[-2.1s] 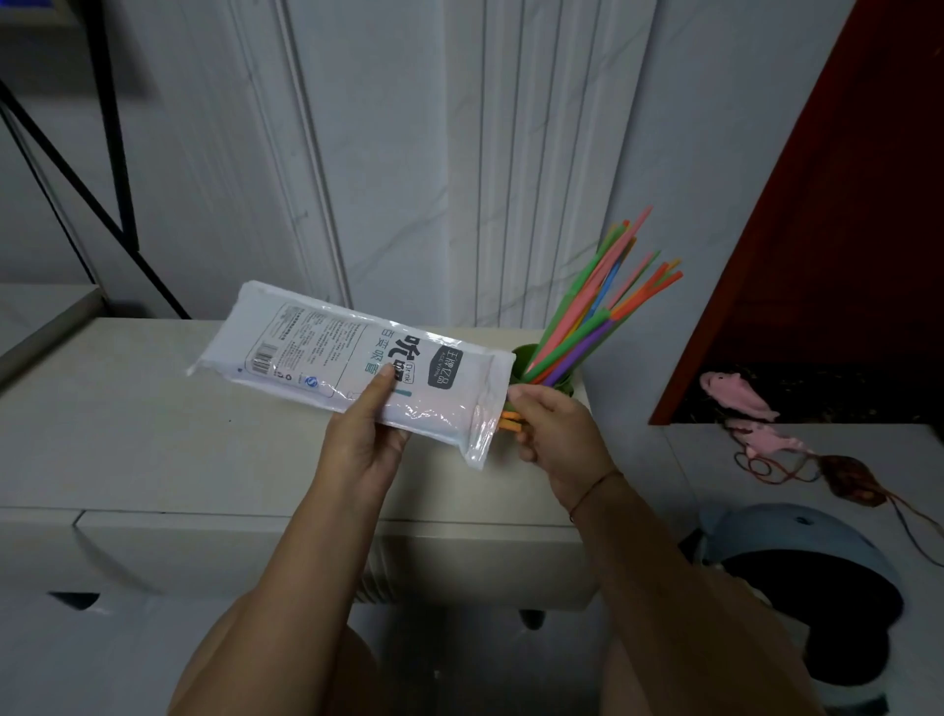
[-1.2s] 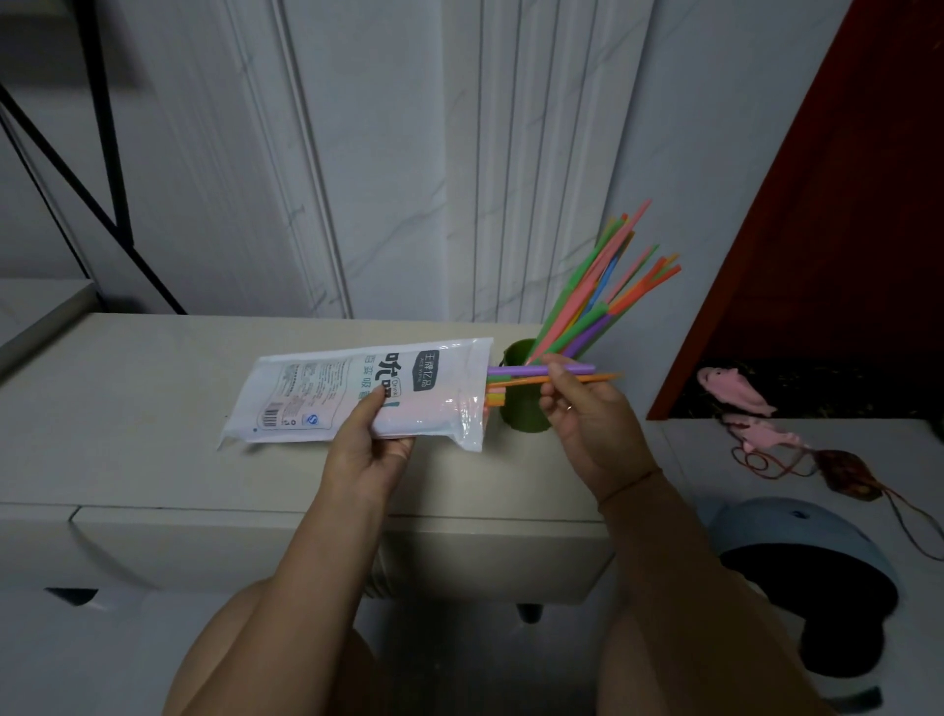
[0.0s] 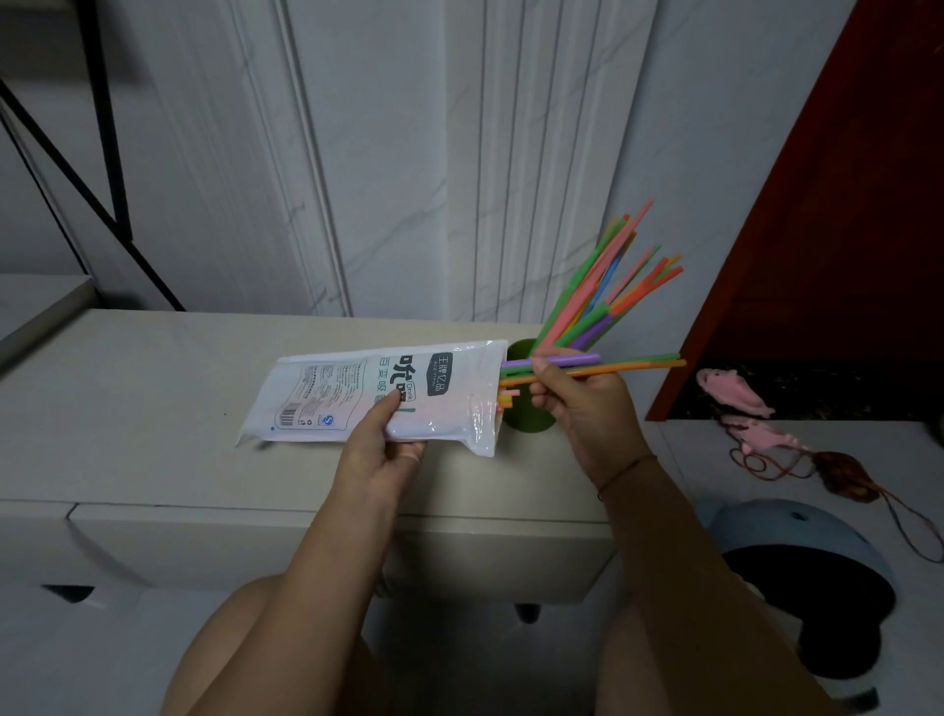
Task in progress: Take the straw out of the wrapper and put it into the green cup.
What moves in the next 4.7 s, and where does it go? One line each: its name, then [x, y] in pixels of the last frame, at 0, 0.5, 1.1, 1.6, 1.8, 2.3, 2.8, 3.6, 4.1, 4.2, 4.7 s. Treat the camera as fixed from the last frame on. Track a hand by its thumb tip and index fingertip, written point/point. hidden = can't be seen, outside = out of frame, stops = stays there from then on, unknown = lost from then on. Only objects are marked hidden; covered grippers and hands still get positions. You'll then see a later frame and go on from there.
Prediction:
white plastic straw package: [379, 396] [313, 398] [321, 398] [325, 398] [326, 398] [334, 398] [345, 395] [340, 351] [320, 294] [325, 308] [355, 383]
bunch of purple, green and orange straws: [578, 368] [653, 322] [726, 277] [678, 263] [646, 274] [590, 300] [578, 309] hidden hidden hidden hidden
bunch of pink and yellow straws: hidden hidden hidden hidden hidden hidden hidden hidden [515, 417] [515, 417] [550, 373]
left hand: [412, 393]/[398, 378] [323, 399]/[341, 388] [350, 393]/[336, 379] [359, 390]/[345, 377] [360, 389]/[347, 376] [365, 388]/[350, 373] [366, 399]/[384, 396] [391, 355]/[377, 335] [407, 340]/[383, 310] [405, 342]/[385, 316] [402, 378]/[389, 363]
right hand: [536, 361]/[532, 354] [659, 305]/[652, 305] [763, 236]/[763, 238] [652, 252]/[650, 249] [626, 268]/[623, 266] [591, 283]/[594, 278] [618, 257]/[619, 265] [535, 371]/[524, 367] [517, 390]/[492, 387] [516, 395]/[502, 391] [585, 345]/[585, 345]

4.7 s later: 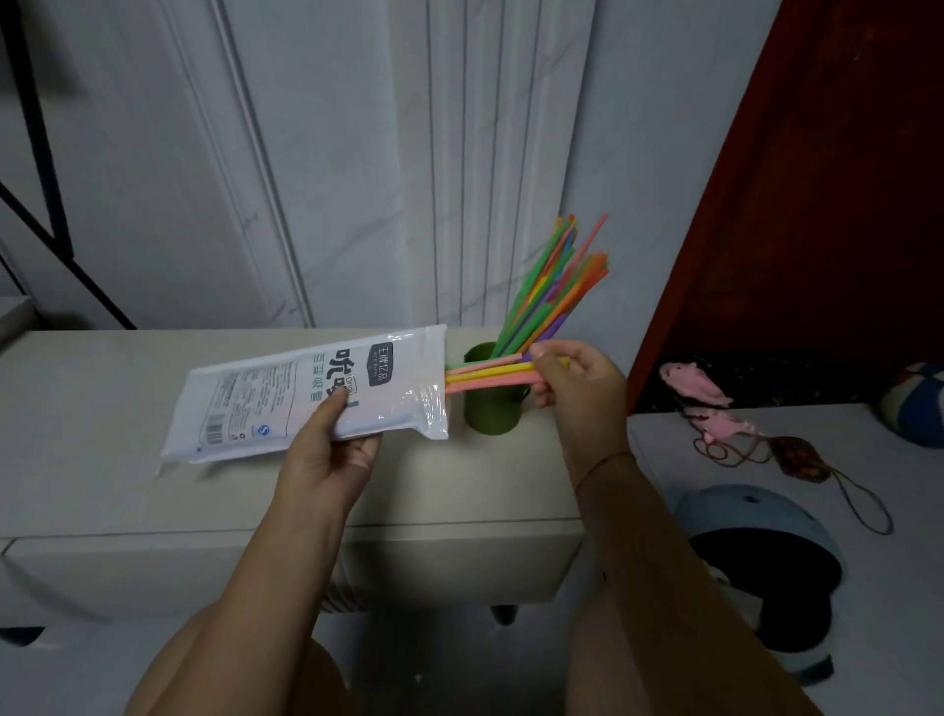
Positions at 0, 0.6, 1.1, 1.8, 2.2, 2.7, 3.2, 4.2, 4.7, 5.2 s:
white plastic straw package: [310, 394] [307, 406] [291, 409] [277, 415] [284, 415] [295, 413] [310, 410] [309, 388] [295, 341] [306, 401]
bunch of pink and yellow straws: [504, 375] [520, 347] [543, 317] [608, 280] [602, 280] [549, 307] stops
bunch of green, pink and orange straws: hidden hidden hidden [429, 362] [437, 365] [447, 371] [459, 372] [478, 378] [488, 386] [498, 394]
left hand: [357, 387]/[345, 372] [355, 389]/[340, 375] [335, 388]/[319, 379] [322, 392]/[307, 383] [330, 393]/[315, 386] [343, 394]/[327, 384] [355, 394]/[339, 384] [362, 380]/[347, 362] [374, 367]/[347, 337] [357, 393]/[339, 378]
right hand: [537, 346]/[536, 346] [526, 334]/[518, 335] [546, 310]/[538, 317] [627, 269]/[619, 276] [613, 272]/[604, 290] [543, 309]/[545, 318] [558, 302]/[553, 307] [539, 345]/[524, 376] [479, 383]/[464, 389] [507, 376]/[491, 376]

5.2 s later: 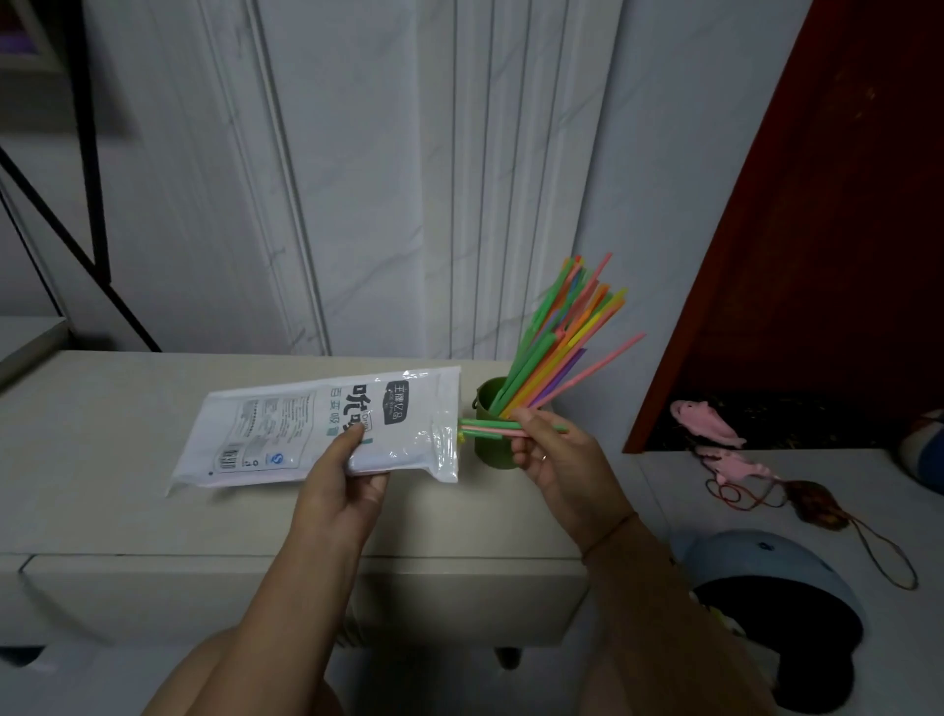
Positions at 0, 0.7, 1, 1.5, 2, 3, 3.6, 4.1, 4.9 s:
white plastic straw package: [325, 430] [351, 435] [332, 437] [280, 445] [292, 443] stops
bunch of green, pink and orange straws: [510, 430] [531, 412] [533, 401] [585, 362] [633, 331] [575, 329] [554, 349] [558, 333] [555, 330]
bunch of yellow and orange straws: [462, 437] [477, 434] [459, 430] [408, 426] [422, 427] stops
left hand: [373, 423]/[357, 408] [393, 428]/[378, 414] [374, 429]/[359, 418] [328, 427]/[314, 419] [340, 428]/[327, 418] stops
right hand: [520, 412]/[504, 411] [503, 406]/[497, 393] [524, 388]/[517, 385] [629, 331]/[620, 335] [672, 293]/[669, 296] [582, 301]/[585, 306] [571, 300]/[571, 305] [589, 268]/[577, 282] [574, 264]/[567, 271]

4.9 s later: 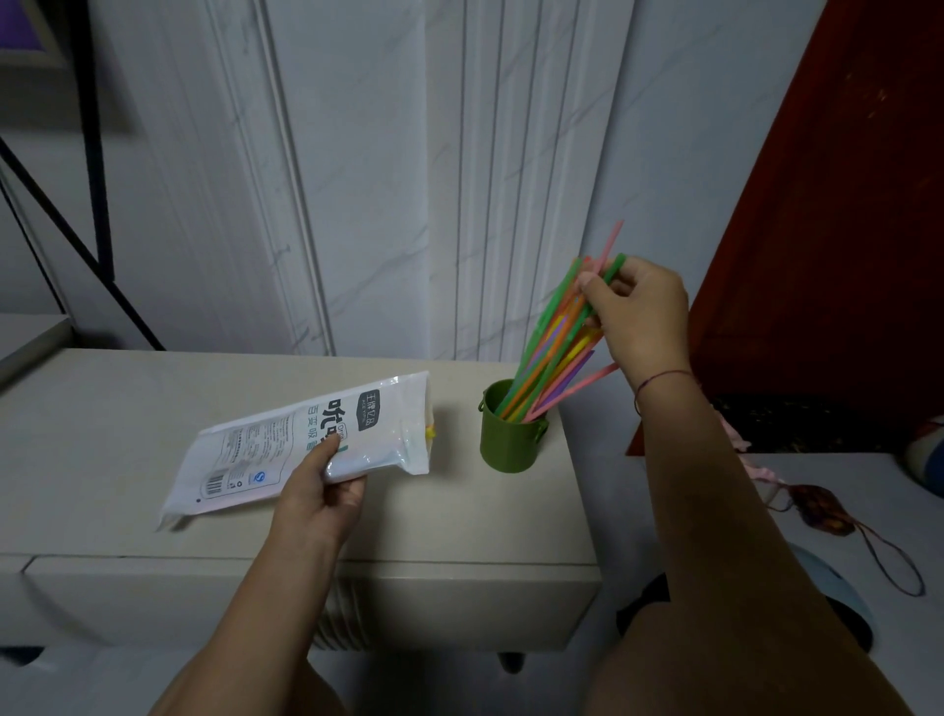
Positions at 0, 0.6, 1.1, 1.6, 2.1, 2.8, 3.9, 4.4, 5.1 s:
white plastic straw package: [301, 444] [305, 441] [313, 437] [312, 435] [323, 415] [300, 330] [337, 415] [349, 424] [293, 432]
bunch of yellow and orange straws: [431, 433] [435, 431] [441, 429] [442, 428] [457, 411] hidden [531, 422] [560, 410] [666, 327]
left hand: [347, 432]/[333, 421] [353, 430]/[341, 419] [358, 427]/[345, 416] [359, 425]/[347, 413] [369, 404]/[354, 392] [399, 370]/[363, 336] [384, 412]/[367, 397] [390, 419]/[372, 409] [344, 420]/[329, 416]
right hand: [585, 267]/[578, 274] [602, 277]/[592, 289] [601, 278]/[589, 292] [613, 268]/[609, 260] [647, 249]/[633, 240] [511, 404]/[479, 401] [506, 409]/[493, 399] [530, 395]/[513, 397] [617, 323]/[610, 329]

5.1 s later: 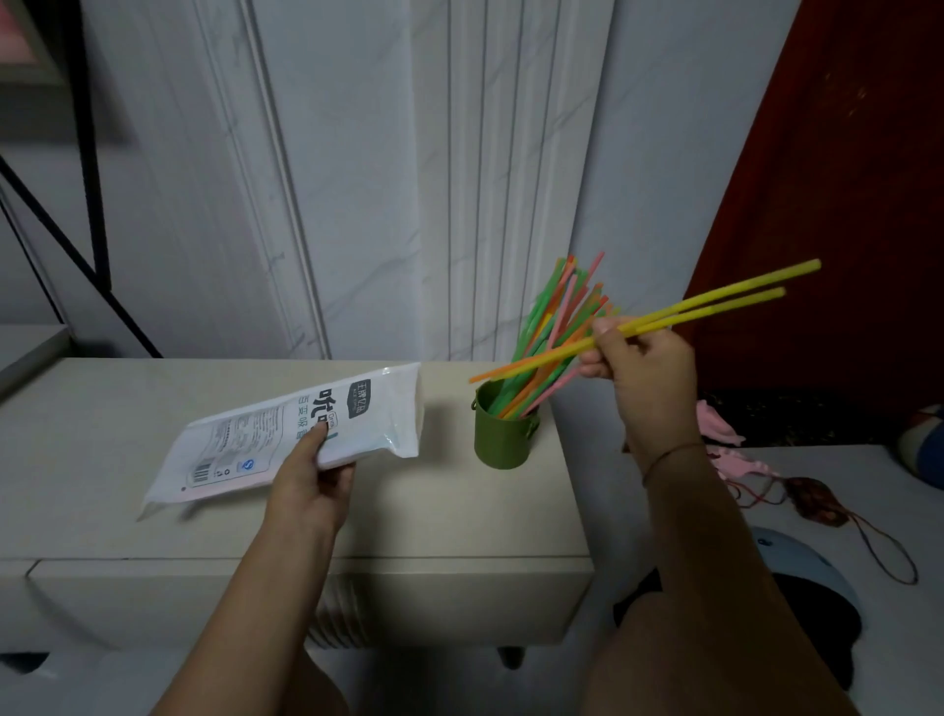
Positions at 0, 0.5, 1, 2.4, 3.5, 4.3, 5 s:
white plastic straw package: [289, 433] [308, 433] [319, 432] [305, 362] [322, 433] [346, 438] [302, 446]
bunch of yellow and orange straws: [646, 322] [566, 327] [548, 350] [560, 365] [560, 365] [560, 365] hidden
bunch of red and green straws: hidden hidden hidden [485, 457] [520, 417] [570, 403] [648, 323]
left hand: [338, 420]/[324, 416] [355, 420]/[340, 416] [361, 422]/[347, 419] [375, 388]/[349, 365] [366, 424]/[351, 420] [387, 432]/[373, 431] [349, 430]/[337, 432]
right hand: [600, 319]/[592, 325] [532, 343]/[531, 353] [552, 327]/[545, 338] [476, 414]/[452, 413] [516, 407]/[507, 402] [502, 405]/[494, 403] [582, 333]/[575, 349]

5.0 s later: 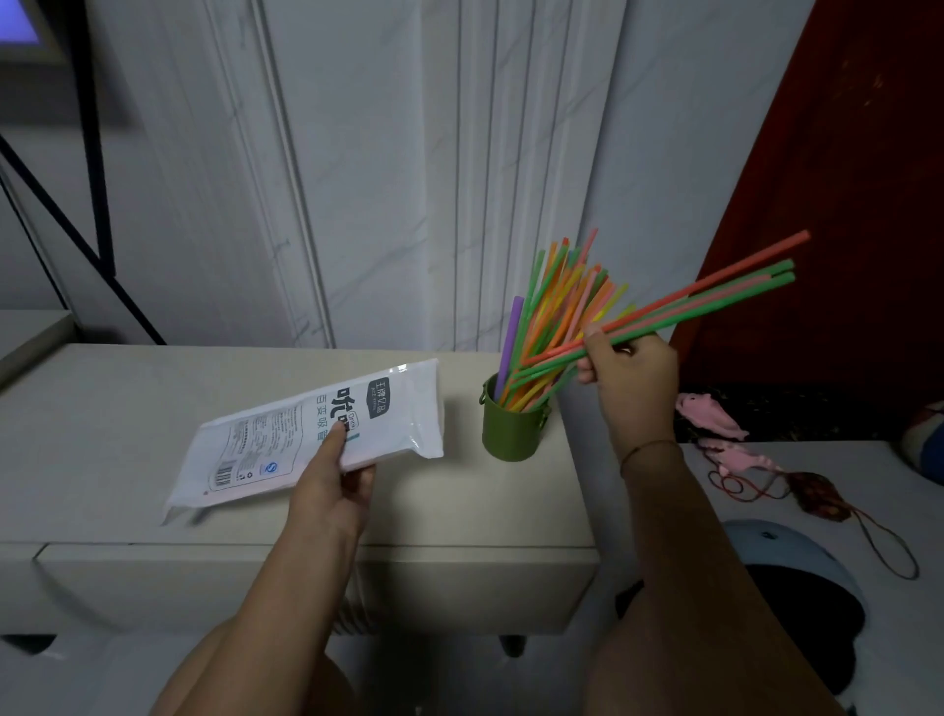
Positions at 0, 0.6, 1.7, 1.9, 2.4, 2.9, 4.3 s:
white plastic straw package: [310, 434] [320, 429] [342, 422] [342, 423] [313, 378] [296, 362] [310, 381]
bunch of red and green straws: [661, 313] [574, 348] [574, 357] stops
blue straws: hidden hidden hidden hidden hidden [473, 480] [492, 456]
left hand: [356, 418]/[344, 420] [360, 418]/[348, 417] [378, 412]/[368, 411] [378, 412]/[367, 410] [388, 399]/[360, 382] [356, 388]/[357, 391] [319, 402]/[358, 413]
right hand: [593, 323]/[585, 339] [543, 357]/[549, 360] [554, 373]/[548, 376] [553, 386]/[550, 385] [495, 440]/[472, 439] [467, 434]/[448, 433] [478, 428]/[463, 415]

